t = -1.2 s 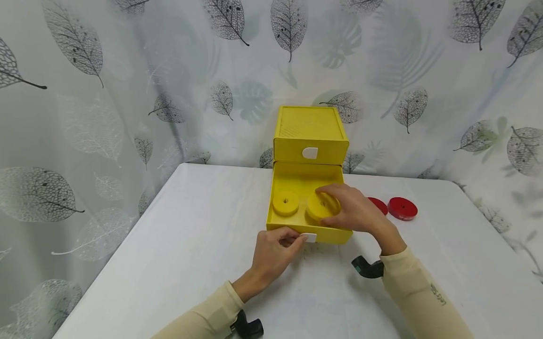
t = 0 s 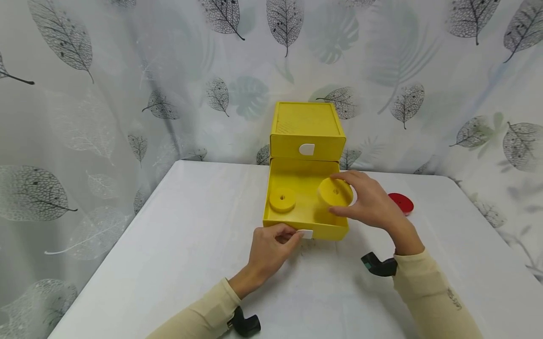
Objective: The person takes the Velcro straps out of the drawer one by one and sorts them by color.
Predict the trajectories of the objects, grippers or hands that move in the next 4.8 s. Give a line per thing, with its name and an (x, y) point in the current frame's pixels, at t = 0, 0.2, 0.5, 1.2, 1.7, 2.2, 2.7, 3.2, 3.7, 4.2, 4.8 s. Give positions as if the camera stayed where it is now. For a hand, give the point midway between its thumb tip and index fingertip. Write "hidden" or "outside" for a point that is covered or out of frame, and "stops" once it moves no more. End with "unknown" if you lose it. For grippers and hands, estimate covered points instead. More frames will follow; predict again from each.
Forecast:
yellow Velcro strap roll: (335, 192) (340, 191) (348, 191) (358, 195) (365, 201) (370, 209) (372, 221) stops
right hand: (333, 195) (338, 193) (345, 192) (357, 196) (364, 203) (370, 213) (372, 225) (371, 227) (370, 224) (369, 223) (363, 201)

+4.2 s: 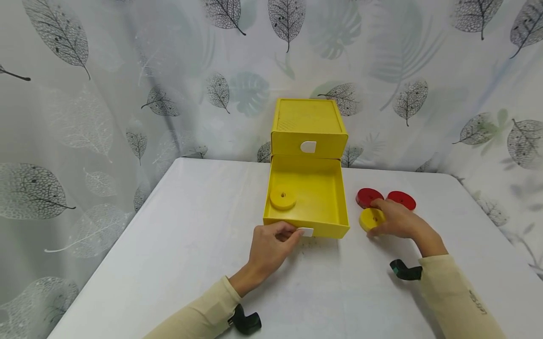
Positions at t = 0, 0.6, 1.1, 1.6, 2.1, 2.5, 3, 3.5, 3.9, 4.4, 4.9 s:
right hand: (371, 222) (366, 199) (350, 192) (334, 191) (312, 187) (300, 190) (289, 195) (283, 199) stops

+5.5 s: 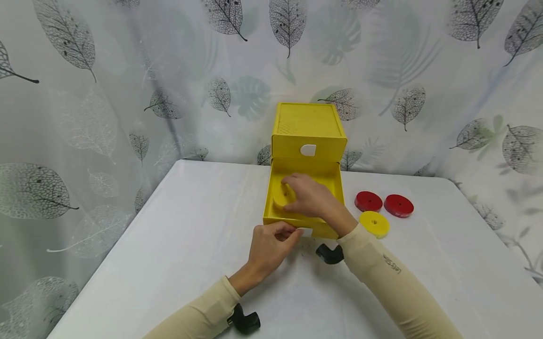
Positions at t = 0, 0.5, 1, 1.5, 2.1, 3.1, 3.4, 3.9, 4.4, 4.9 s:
yellow Velcro strap roll: (285, 195) (289, 193) (292, 192) (297, 190) (312, 190) (334, 186) (343, 185) (357, 184) (370, 185) (381, 189)
right hand: (285, 197) (288, 197) (291, 194) (297, 192) (312, 191) (333, 187) (341, 187) (355, 185) (368, 187) (379, 190)

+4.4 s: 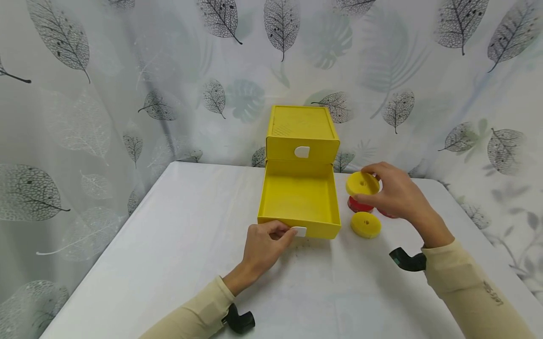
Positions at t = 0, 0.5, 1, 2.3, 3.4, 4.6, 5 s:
yellow Velcro strap roll: (362, 186) (373, 189) (386, 197) (397, 217) (394, 223) hidden (397, 225)
yellow drawer with white handle: (300, 203) (299, 204) (299, 204) hidden hidden (300, 194) (302, 188)
right hand: (360, 187) (370, 190) (384, 198) (397, 220) (396, 223) (360, 209) (346, 219)

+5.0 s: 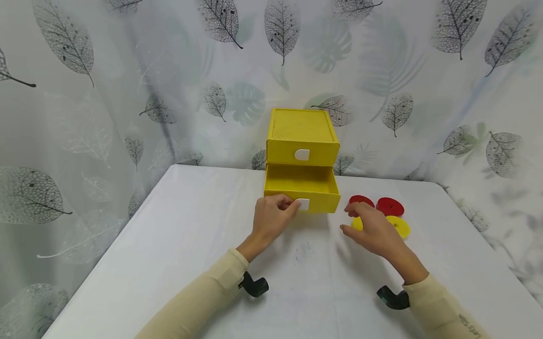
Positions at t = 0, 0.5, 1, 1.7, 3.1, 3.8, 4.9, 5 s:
yellow drawer with white handle: (302, 190) (301, 184) (300, 178) stops
yellow drawer with white handle: hidden hidden (303, 195) (299, 193) (297, 206) (296, 216) (297, 223) (297, 223)
green Velcro strap roll: hidden hidden hidden hidden (309, 209) (309, 209) (310, 225) (310, 225)
left hand: (300, 205) (299, 190) (298, 179) (296, 193) (293, 214) (290, 230) (291, 242) (291, 242)
right hand: (346, 221) (331, 226) (319, 226) (305, 222) (315, 211) (318, 212) (309, 227) (309, 228)

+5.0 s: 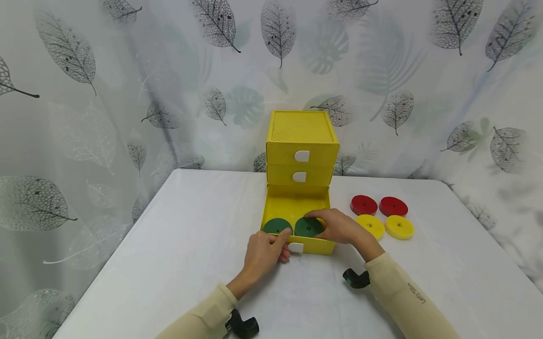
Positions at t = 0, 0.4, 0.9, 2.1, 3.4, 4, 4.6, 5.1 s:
green Velcro strap roll: (308, 227) (309, 228) (309, 222) (322, 216) (350, 232) (364, 242) (370, 249) (372, 251)
right hand: (310, 229) (311, 229) (312, 226) (324, 220) (355, 234) (368, 246) (374, 252) (376, 254)

